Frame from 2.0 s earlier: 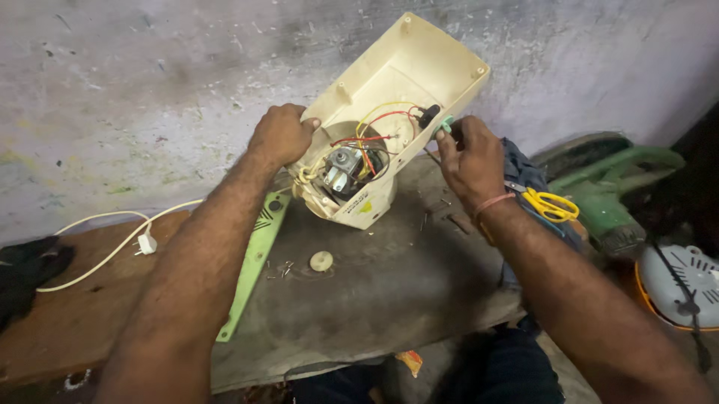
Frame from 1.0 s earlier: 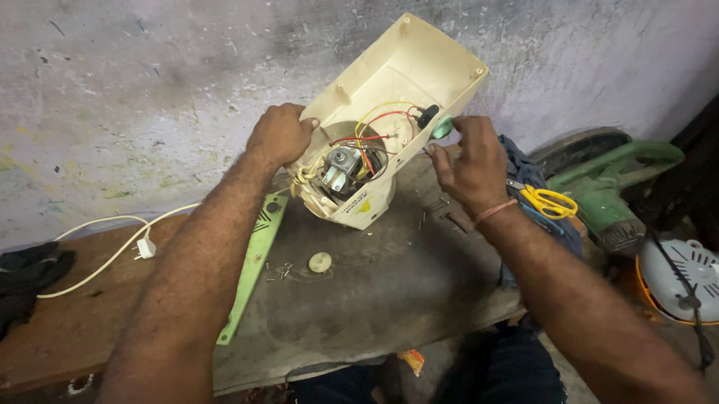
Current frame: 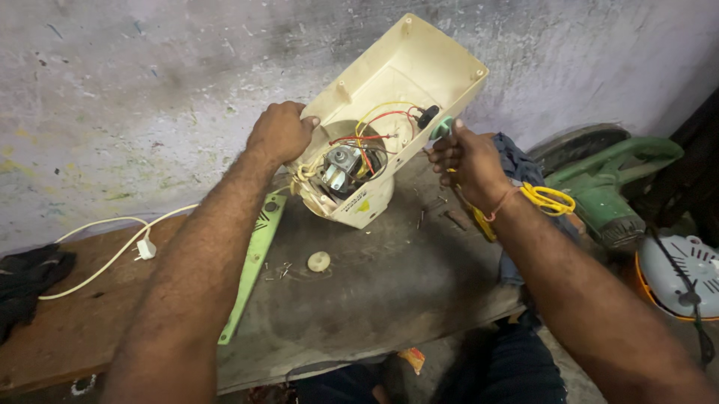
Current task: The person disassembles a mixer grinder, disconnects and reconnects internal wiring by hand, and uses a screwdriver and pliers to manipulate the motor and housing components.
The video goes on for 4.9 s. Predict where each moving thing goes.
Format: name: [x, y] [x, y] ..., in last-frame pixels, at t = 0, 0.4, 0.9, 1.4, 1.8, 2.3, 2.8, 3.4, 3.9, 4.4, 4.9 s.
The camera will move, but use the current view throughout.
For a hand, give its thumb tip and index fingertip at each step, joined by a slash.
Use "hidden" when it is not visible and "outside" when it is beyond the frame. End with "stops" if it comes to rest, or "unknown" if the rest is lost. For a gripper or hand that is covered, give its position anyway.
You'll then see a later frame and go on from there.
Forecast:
cream mixer grinder housing: [384, 121] [382, 122] [383, 122] [383, 122] [385, 122] [398, 133] [393, 129] [433, 164] [411, 160] [407, 166] [396, 167]
left hand: [316, 120]/[310, 115] [314, 121]/[306, 114] [315, 120]/[307, 117] [316, 120]/[309, 115] [319, 118]/[308, 111] [345, 108]/[331, 97] [330, 100]/[326, 92] [364, 136]/[359, 127] [362, 147]/[358, 143] [381, 173]/[365, 148] [377, 242]/[368, 240]
right hand: [458, 123]/[441, 149] [447, 121]/[454, 143] [436, 135]/[447, 134] [444, 141]/[450, 130] [446, 144]/[465, 135] [421, 235]/[431, 231] [421, 234]/[434, 234] [409, 249]/[421, 210] [410, 242]/[419, 222] stops

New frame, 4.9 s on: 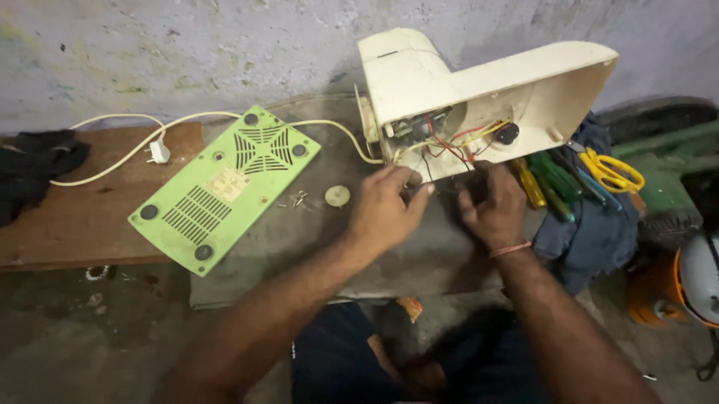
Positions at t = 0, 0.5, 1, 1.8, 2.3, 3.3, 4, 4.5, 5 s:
red, yellow and black internal wires: [449, 148] [451, 151] [450, 152] [450, 154] [451, 153] [470, 139] [470, 143] [450, 150] [445, 151]
left hand: [430, 189]/[417, 184] [438, 160]/[439, 151] [450, 182]/[452, 164] [441, 179]/[442, 179] [439, 176]/[435, 176] [456, 181]/[466, 157] [459, 168]/[461, 157] [430, 171]/[427, 154] [431, 175]/[429, 168]
right hand: [462, 190]/[477, 172] [457, 199]/[462, 189] [454, 196]/[470, 197] [453, 197]/[461, 189] [458, 197]/[464, 187] [453, 200]/[455, 185] [452, 199]/[458, 184] [446, 193]/[457, 186] [436, 209]/[444, 189]

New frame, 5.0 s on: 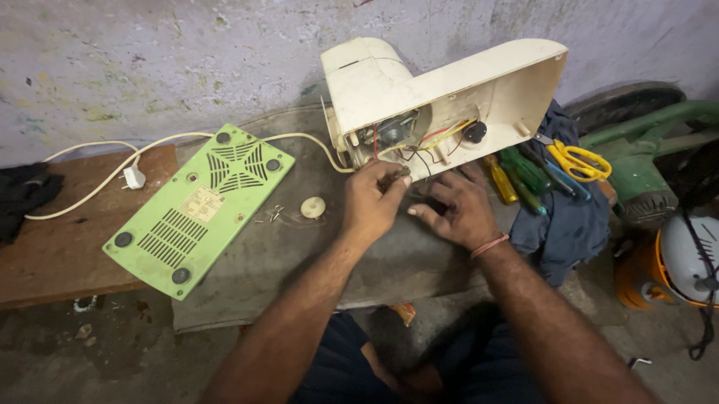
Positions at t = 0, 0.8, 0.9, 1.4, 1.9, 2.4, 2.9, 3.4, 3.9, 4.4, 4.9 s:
left hand: [405, 179]/[402, 172] [363, 196]/[368, 183] [365, 195]/[368, 184] [365, 196]/[369, 185] [374, 200]/[373, 188] [372, 198]/[373, 188] [374, 200]/[374, 190] [373, 200]/[374, 189] [373, 200]/[376, 190] [378, 202]/[379, 188] [379, 203]/[378, 189]
right hand: [412, 212]/[418, 191] [439, 155]/[444, 130] [427, 150]/[427, 130] [422, 158]/[425, 146] [425, 152]/[438, 124] [432, 166]/[436, 130] [449, 173]/[462, 151] [432, 172]/[438, 166] [441, 149]/[444, 147] [422, 153]/[423, 146] [417, 158]/[419, 147]

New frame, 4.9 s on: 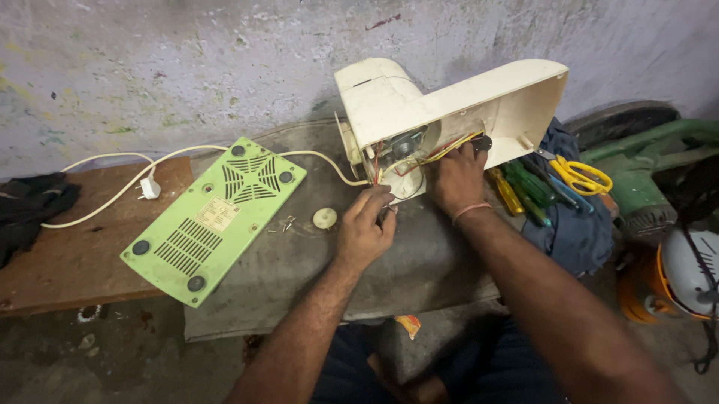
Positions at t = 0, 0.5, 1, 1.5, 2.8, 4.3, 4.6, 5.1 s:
left hand: [391, 210]/[390, 197] [390, 211]/[390, 197] [391, 213]/[391, 199] [393, 210]/[390, 198] [426, 191]/[417, 181] [443, 194]/[432, 184] [440, 206]/[435, 188] [296, 199]/[260, 161]
right hand: [426, 168]/[428, 157] [442, 168]/[447, 151] [436, 159]/[441, 157] [443, 168]/[445, 148] [425, 211]/[435, 190] [444, 198]/[451, 186] [441, 198]/[447, 191] [436, 197]/[444, 196]

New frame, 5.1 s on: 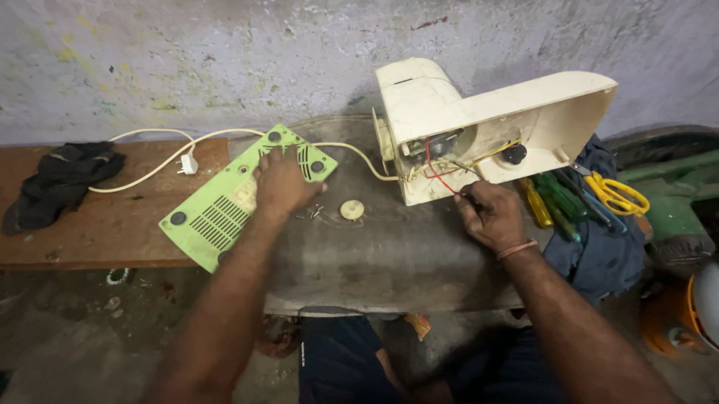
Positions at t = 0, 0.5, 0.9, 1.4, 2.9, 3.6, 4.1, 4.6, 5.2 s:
cream mixer grinder housing: [481, 123] [481, 123] [481, 123] [481, 123] [507, 121] [494, 123] [531, 138] [482, 148] [460, 148]
green vented base plate: [243, 200] [248, 196] [251, 199] [243, 195] [222, 199] stops
red, yellow and black internal wires: [447, 174] [448, 176] [451, 178] [446, 179] [464, 179] [464, 179] hidden hidden hidden
left hand: [322, 189]/[292, 150] [315, 197]/[291, 166] [258, 168]/[228, 158] [243, 154]/[212, 153] [450, 62]/[429, 67] [442, 56]/[411, 60] [438, 39]/[416, 37] [419, 89]/[392, 41] [423, 110]/[401, 57]
right hand: [459, 199]/[467, 198] [457, 202]/[469, 203] [457, 204]/[462, 200] [455, 205]/[459, 192] [473, 197]/[481, 204] [483, 193]/[489, 205] [493, 195]/[495, 202] [503, 197]/[503, 205] [498, 193]/[503, 210]

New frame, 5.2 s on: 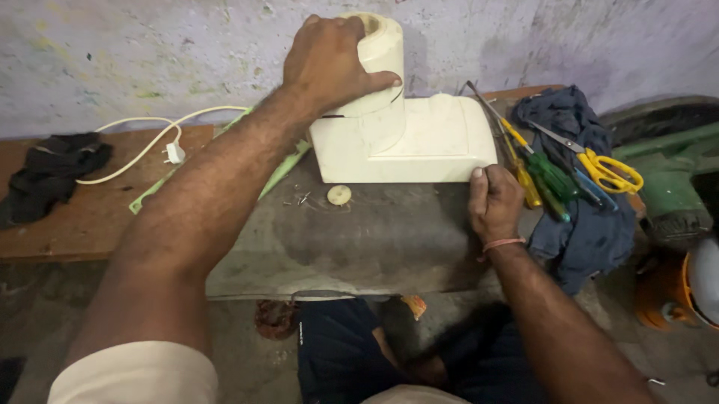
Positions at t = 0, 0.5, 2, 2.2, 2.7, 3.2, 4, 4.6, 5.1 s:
cream mixer grinder housing: [393, 118] [400, 123] [375, 114] [388, 114] [396, 108] [399, 60] [392, 67] stops
round cream plastic coupler: [339, 195] [339, 195] [397, 48] [412, 21] [447, 42] [463, 18] [442, 42] [441, 44] [429, 54]
left hand: [396, 86]/[371, 32] [403, 96]/[378, 40] [407, 78]/outside [400, 62]/outside [354, 51]/[345, 19] [371, 48]/outside [381, 57]/outside [383, 56]/outside [389, 48]/[357, 0]
right hand: [481, 171]/[486, 188] [476, 173]/[482, 187] [417, 66]/[414, 49] [410, 18]/[410, 15] [452, 33]/[445, 26] [470, 16]/[457, 25] [452, 48]/[445, 21] [450, 52]/[458, 29] [421, 70]/[428, 51]

